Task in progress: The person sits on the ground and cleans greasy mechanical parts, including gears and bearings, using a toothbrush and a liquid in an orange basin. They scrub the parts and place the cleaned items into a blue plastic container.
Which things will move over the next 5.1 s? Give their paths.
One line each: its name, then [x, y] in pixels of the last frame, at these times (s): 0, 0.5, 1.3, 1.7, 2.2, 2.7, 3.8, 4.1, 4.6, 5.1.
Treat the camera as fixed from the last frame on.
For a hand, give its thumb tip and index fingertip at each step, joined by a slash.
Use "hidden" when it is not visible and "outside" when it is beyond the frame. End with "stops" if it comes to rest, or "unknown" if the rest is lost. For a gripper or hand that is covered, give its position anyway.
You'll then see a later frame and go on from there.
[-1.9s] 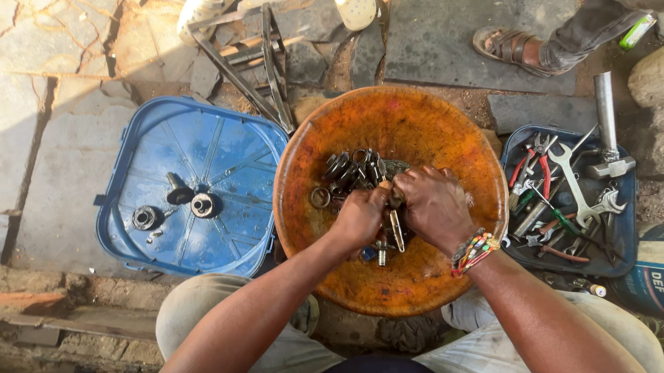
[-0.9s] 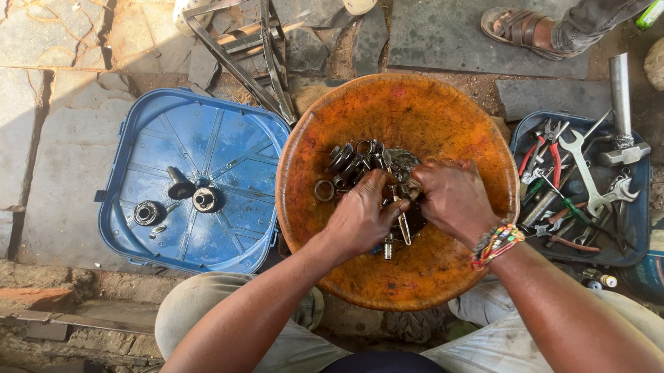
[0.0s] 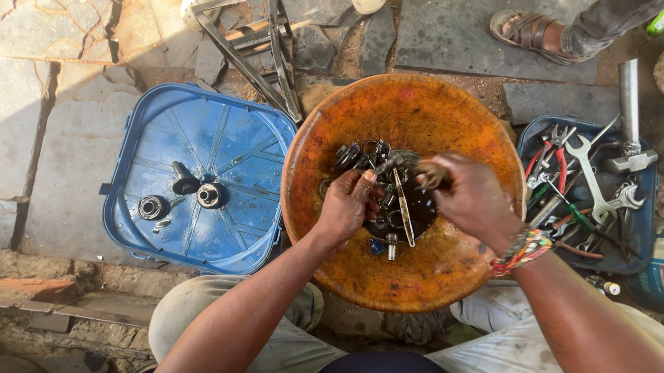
dark metal bolt: [387, 166] [403, 185] [413, 195] [405, 178] [401, 183] [407, 184] [407, 185] [408, 182] [398, 167] [396, 165]
small dark greasy rag: [432, 175] [421, 205] [421, 205] [421, 205] [421, 205] [421, 205] [421, 205] [421, 205] [421, 205] [421, 194]
left hand: [372, 174]/[376, 186] [383, 200]/[387, 194] [397, 195]/[394, 189] [384, 176]/[385, 179] [385, 175]/[385, 183] [398, 193]/[393, 186] [390, 188]/[387, 185] [390, 187]/[387, 185] [383, 173]/[383, 171] [379, 165]/[382, 171]
right hand: [433, 183]/[420, 173] [416, 214]/[416, 183] [406, 201]/[412, 196] [429, 178]/[415, 173] [419, 184]/[411, 184] [426, 182]/[420, 174] [423, 186]/[415, 180] [430, 181]/[421, 173] [429, 186]/[424, 173] [423, 199]/[422, 176]

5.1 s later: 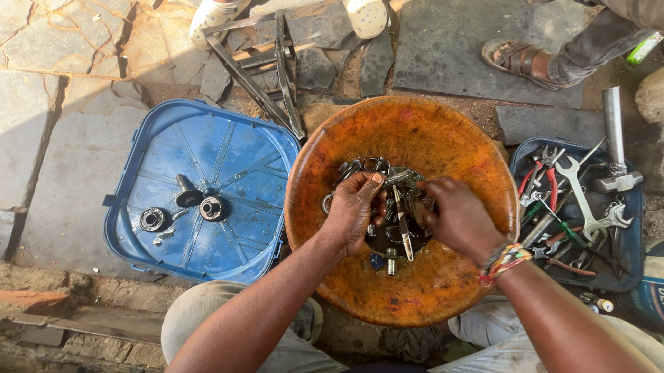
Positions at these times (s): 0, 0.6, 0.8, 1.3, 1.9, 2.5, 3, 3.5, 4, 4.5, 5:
dark metal bolt: [395, 178] [397, 188] [403, 201] [407, 210] [405, 210] [403, 210] [407, 186] [404, 187] [397, 197] [407, 214] [414, 210]
small dark greasy rag: [419, 206] [430, 184] [417, 202] [417, 210] [417, 208] [415, 204] [417, 219] [439, 186] [419, 198] [417, 210] [420, 210]
left hand: [379, 177]/[381, 184] [388, 198]/[388, 188] [401, 208]/[403, 199] [406, 219]/[393, 211] [413, 218]/[392, 203] [388, 194]/[392, 231] [393, 193]/[393, 188] [391, 198]/[390, 187] [398, 211]/[400, 192] [414, 228]/[398, 212] [407, 209]/[402, 234]
right hand: [421, 211]/[420, 189] [426, 201]/[420, 182] [411, 216]/[407, 194] [425, 201]/[418, 199] [416, 201]/[421, 198] [423, 192]/[418, 194] [429, 226]/[418, 209] [441, 200]/[436, 186] [404, 217]/[412, 190] [416, 216]/[419, 213] [422, 208]/[426, 206]

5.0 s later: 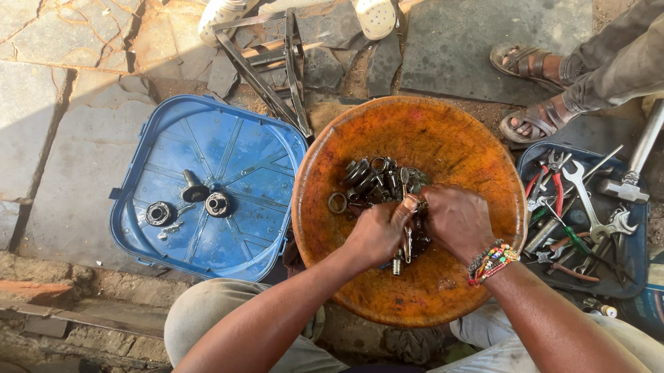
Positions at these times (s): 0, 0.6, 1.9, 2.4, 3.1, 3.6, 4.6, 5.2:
dark metal bolt: [417, 206] [414, 203] [405, 206] [410, 185] [402, 195] [401, 190] [401, 191] [373, 183]
small dark greasy rag: [423, 206] [420, 199] [417, 200] [433, 195] [417, 194] [415, 188] [417, 191] [411, 215]
left hand: [410, 205]/[405, 230] [409, 208]/[393, 221] [396, 186]/[399, 208] [396, 193]/[389, 191] [402, 203]/[397, 186] [406, 201]/[387, 184] [405, 200]/[403, 190] [387, 181]/[381, 177]
right hand: [425, 204]/[429, 202] [435, 194]/[428, 200] [436, 190]/[426, 186] [427, 213]/[444, 182] [411, 207]/[406, 191] [422, 200]/[414, 184] [410, 206]/[411, 189] [416, 231]/[412, 208]

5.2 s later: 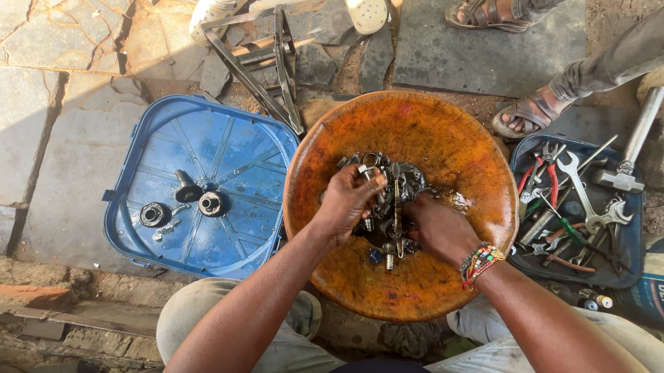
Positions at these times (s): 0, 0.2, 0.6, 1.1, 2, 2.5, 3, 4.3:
dark metal bolt: [370, 180] [378, 188] [392, 192] [410, 198] [402, 194] [404, 191] [393, 183] [415, 188]
small dark greasy rag: [409, 212] [414, 211] [418, 195] [424, 202] [420, 192] [425, 190] [417, 185] [417, 228]
left hand: [384, 178]/[379, 174] [394, 208]/[384, 176] [380, 228]/[400, 169] [405, 203]/[398, 196] [394, 188]/[387, 207] [389, 200]/[393, 207] [382, 179]/[388, 209] [375, 190]/[386, 183]
right hand: [414, 228]/[410, 205] [414, 226]/[415, 198] [407, 209]/[398, 199] [418, 182]/[415, 191] [413, 183]/[415, 174] [415, 181]/[414, 171] [409, 188]/[411, 168] [417, 199]/[421, 187]

